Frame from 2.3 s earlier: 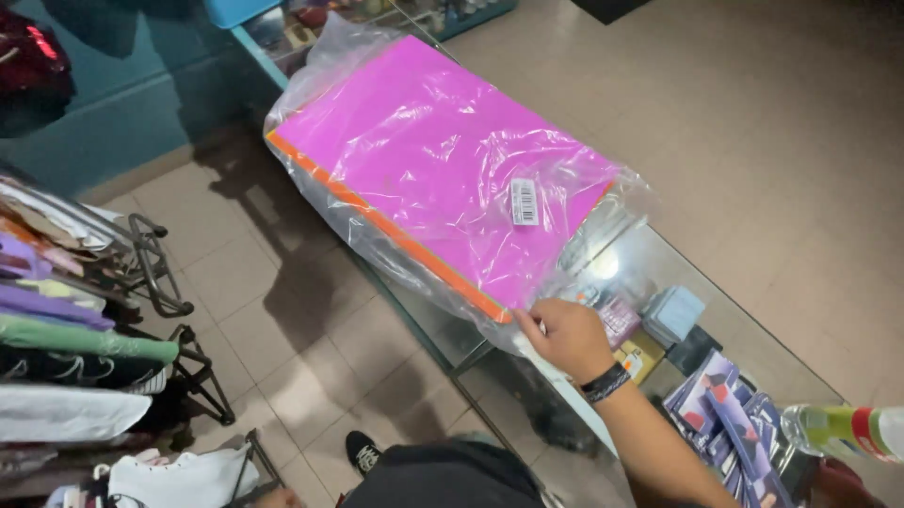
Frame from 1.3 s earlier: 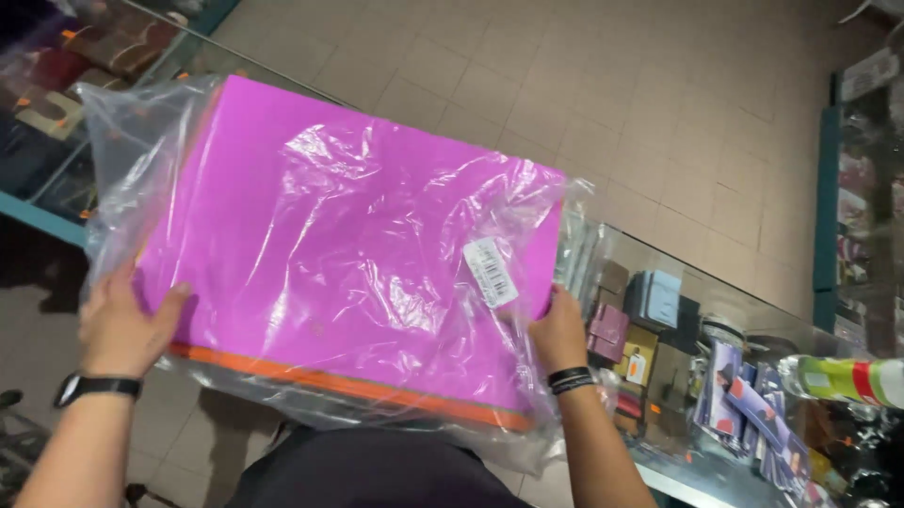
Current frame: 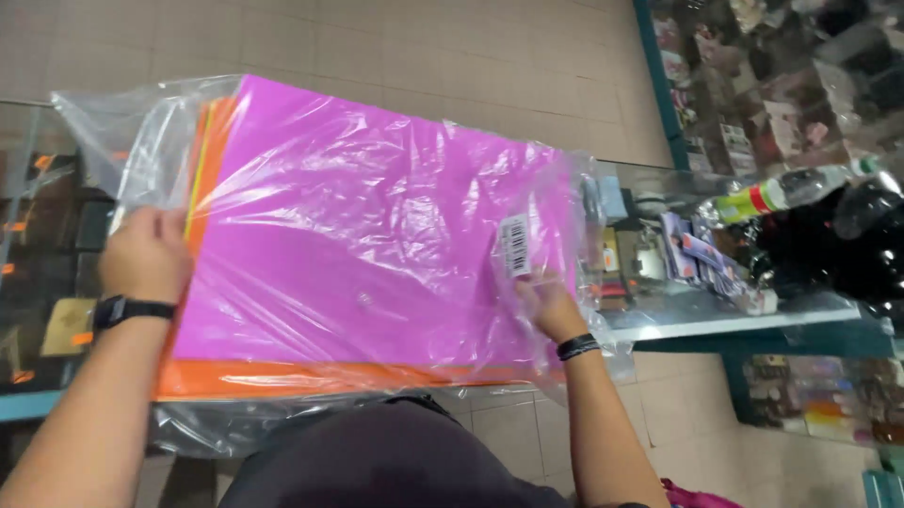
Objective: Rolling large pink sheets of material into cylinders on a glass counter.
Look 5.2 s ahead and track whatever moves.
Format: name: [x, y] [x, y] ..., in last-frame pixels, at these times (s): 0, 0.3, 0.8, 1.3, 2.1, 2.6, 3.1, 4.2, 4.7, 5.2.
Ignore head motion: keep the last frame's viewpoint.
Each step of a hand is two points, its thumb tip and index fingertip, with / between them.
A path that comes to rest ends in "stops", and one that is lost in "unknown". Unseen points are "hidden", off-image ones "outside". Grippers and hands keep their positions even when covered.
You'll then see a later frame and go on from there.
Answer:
pink foam sheet: [379, 233] [366, 249] [440, 250] [454, 239] [483, 243] [486, 244] [502, 253] hidden hidden [328, 305]
clear plastic bag of colored sheets: [353, 254] [353, 261] [372, 248] stops
left hand: [176, 213]/[166, 231] [148, 235]/[147, 242] [574, 367]/[587, 340] [548, 369]/[559, 335] [560, 370]/[577, 330] [555, 349]/[549, 339] [598, 384]/[584, 378] [557, 387]/[571, 328] [499, 374]/[499, 334] [356, 403]/[341, 345]
right hand: [517, 283]/[510, 282] [558, 312]/[562, 311] [555, 358]/[569, 314] [557, 367]/[569, 336] [569, 364]/[576, 337] [571, 356]/[572, 338] [588, 302]/[572, 298] unknown

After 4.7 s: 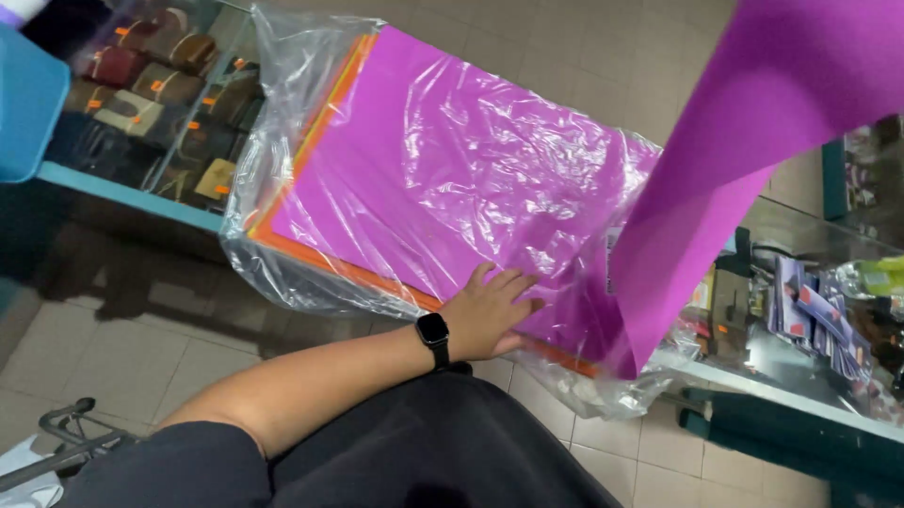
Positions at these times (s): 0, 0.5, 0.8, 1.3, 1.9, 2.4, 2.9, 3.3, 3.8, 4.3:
pink foam sheet: hidden [380, 175] [177, 72] [345, 152] [427, 176] [429, 172] [423, 146] [411, 149] [423, 151] [432, 164]
left hand: [525, 346]/[537, 306] [382, 303]/[387, 251] [332, 269]/[344, 271] [237, 184]/[161, 104] [344, 200]/[352, 195] [339, 203]/[314, 192] [406, 199]/[390, 172] [361, 244]/[407, 211] [373, 243]/[411, 173] [369, 261]/[405, 191]

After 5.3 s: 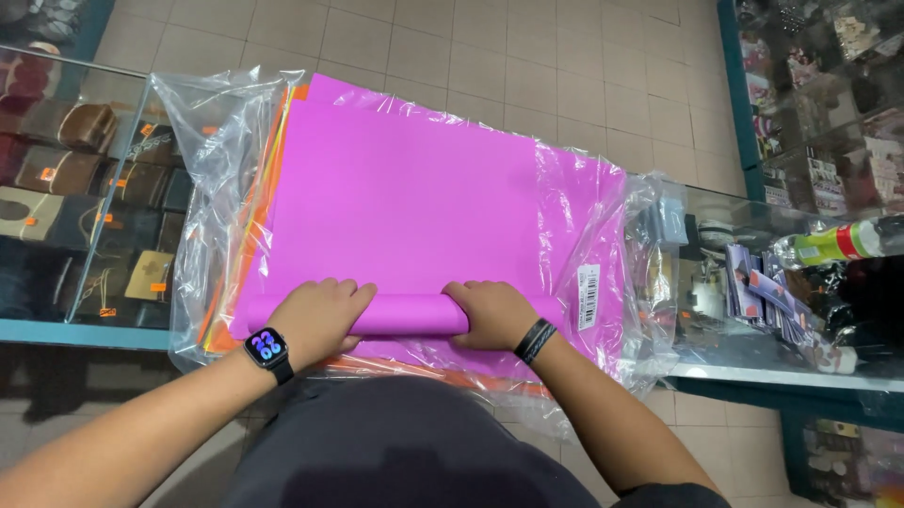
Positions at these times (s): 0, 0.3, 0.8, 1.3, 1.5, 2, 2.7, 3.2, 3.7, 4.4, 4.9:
pink foam sheet: [407, 240] [396, 238] [401, 236] [408, 238] [409, 235] [415, 224] [418, 214] [410, 216] [407, 232] [386, 235] [406, 260]
left hand: [355, 339]/[370, 291] [349, 336]/[364, 288] [354, 320]/[370, 282] [353, 318]/[361, 290] [360, 313]/[370, 293] [366, 310]/[374, 278] [356, 309]/[356, 286] [349, 311]/[357, 281] [343, 308]/[344, 284] [316, 310]/[323, 297] [342, 309]/[339, 289]
right hand: [454, 342]/[448, 296] [447, 334]/[438, 287] [453, 324]/[441, 289] [447, 334]/[446, 304] [457, 330]/[443, 298] [462, 307]/[462, 286] [450, 306]/[455, 290] [440, 314]/[441, 287] [423, 323]/[425, 298] [410, 312]/[426, 291] [428, 330]/[445, 312]

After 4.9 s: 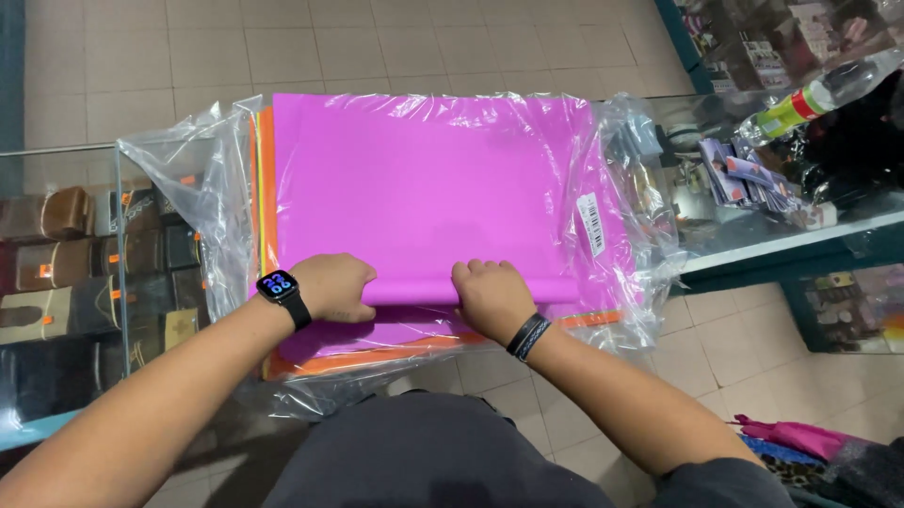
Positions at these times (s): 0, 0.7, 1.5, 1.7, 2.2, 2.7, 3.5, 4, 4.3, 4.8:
pink foam sheet: [417, 247] [477, 288] [438, 358] [416, 402] [458, 477] [545, 469] [626, 429] [670, 336] [518, 212] [393, 165]
left hand: [375, 309]/[364, 292] [448, 357]/[432, 332] [370, 429]/[361, 393] [346, 476]/[338, 452] [405, 476]/[402, 443] [474, 462]/[473, 443] [588, 445]/[566, 414] [633, 398]/[607, 369] [566, 257]/[548, 252] [510, 222]/[492, 206]
right hand: [457, 304]/[467, 282] [521, 337]/[528, 315] [489, 416]/[486, 391] [476, 455]/[478, 426] outside/[516, 506] [563, 493]/[582, 485] [659, 458]/[649, 435] [629, 360]/[619, 354] [692, 319]/[698, 275] [623, 269]/[539, 250]

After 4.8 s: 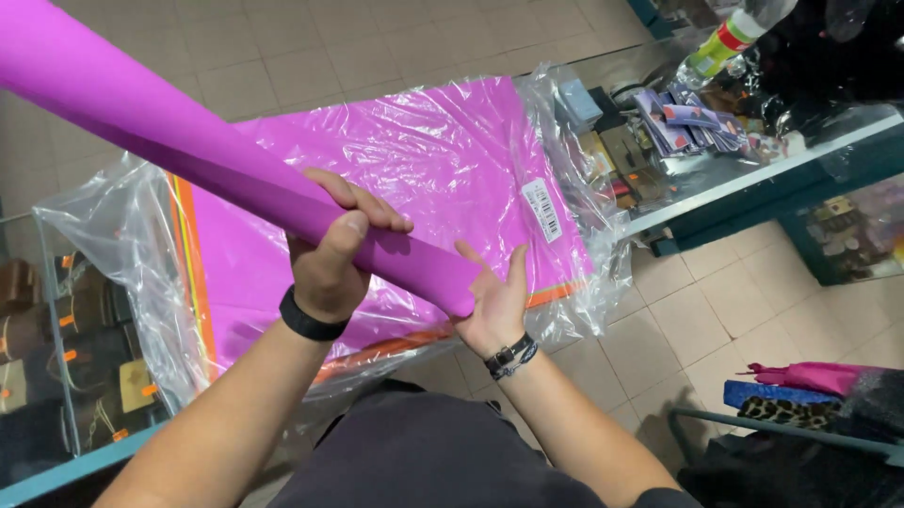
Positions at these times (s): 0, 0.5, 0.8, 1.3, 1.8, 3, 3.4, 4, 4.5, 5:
pink foam sheet: [247, 176] [255, 185] [277, 182] [333, 102] [430, 120] [485, 126] [483, 135] [498, 138] [495, 146] [489, 136]
left hand: [370, 215]/[352, 202] [371, 211]/[346, 197] [417, 217]/[393, 212] [462, 202]/[465, 189] [460, 223]/[452, 217] [477, 235]/[467, 224] [474, 241]/[468, 223] [478, 245]/[474, 214] [479, 251]/[476, 217] [480, 244]/[473, 210]
right hand: [534, 241]/[456, 235] [530, 247]/[454, 247] [554, 234]/[473, 226] [552, 173]/[525, 180] [655, 82]/outside [568, 126]/outside [540, 136]/outside [514, 145]/outside [499, 162]/outside [491, 158]/outside

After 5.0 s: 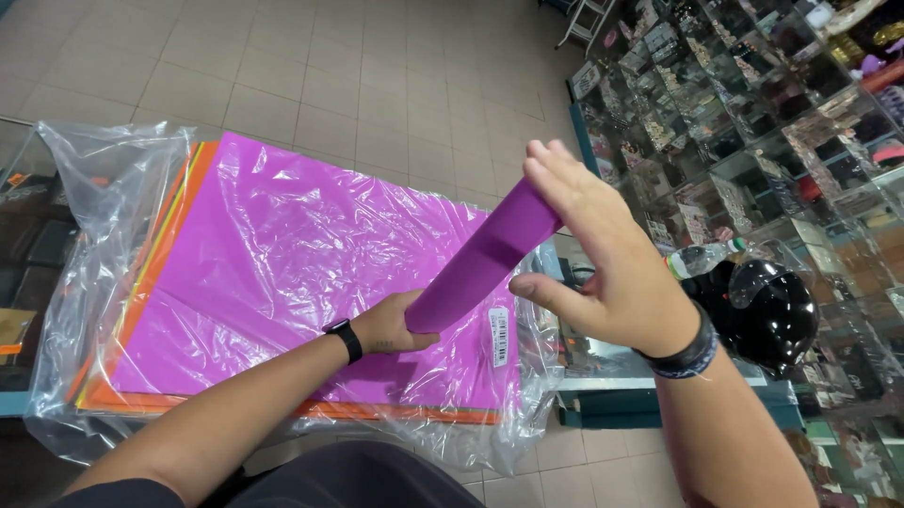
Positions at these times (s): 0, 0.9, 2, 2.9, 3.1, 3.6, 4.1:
pink foam sheet: [483, 258] [490, 254] [509, 254] [355, 294] [345, 334] [334, 364] [323, 288]
left hand: [440, 342]/[443, 311] [441, 338]/[432, 310] [437, 359]/[440, 325] [347, 315]/[345, 259] [288, 346]/[313, 305] [285, 388]/[307, 345] [272, 349]/[298, 311]
right hand: [528, 274]/[555, 148] [545, 229]/[552, 245] [475, 267]/[496, 226] [435, 378]/[439, 346] [449, 380]/[449, 354] [455, 398]/[444, 370] [426, 372]/[417, 333]

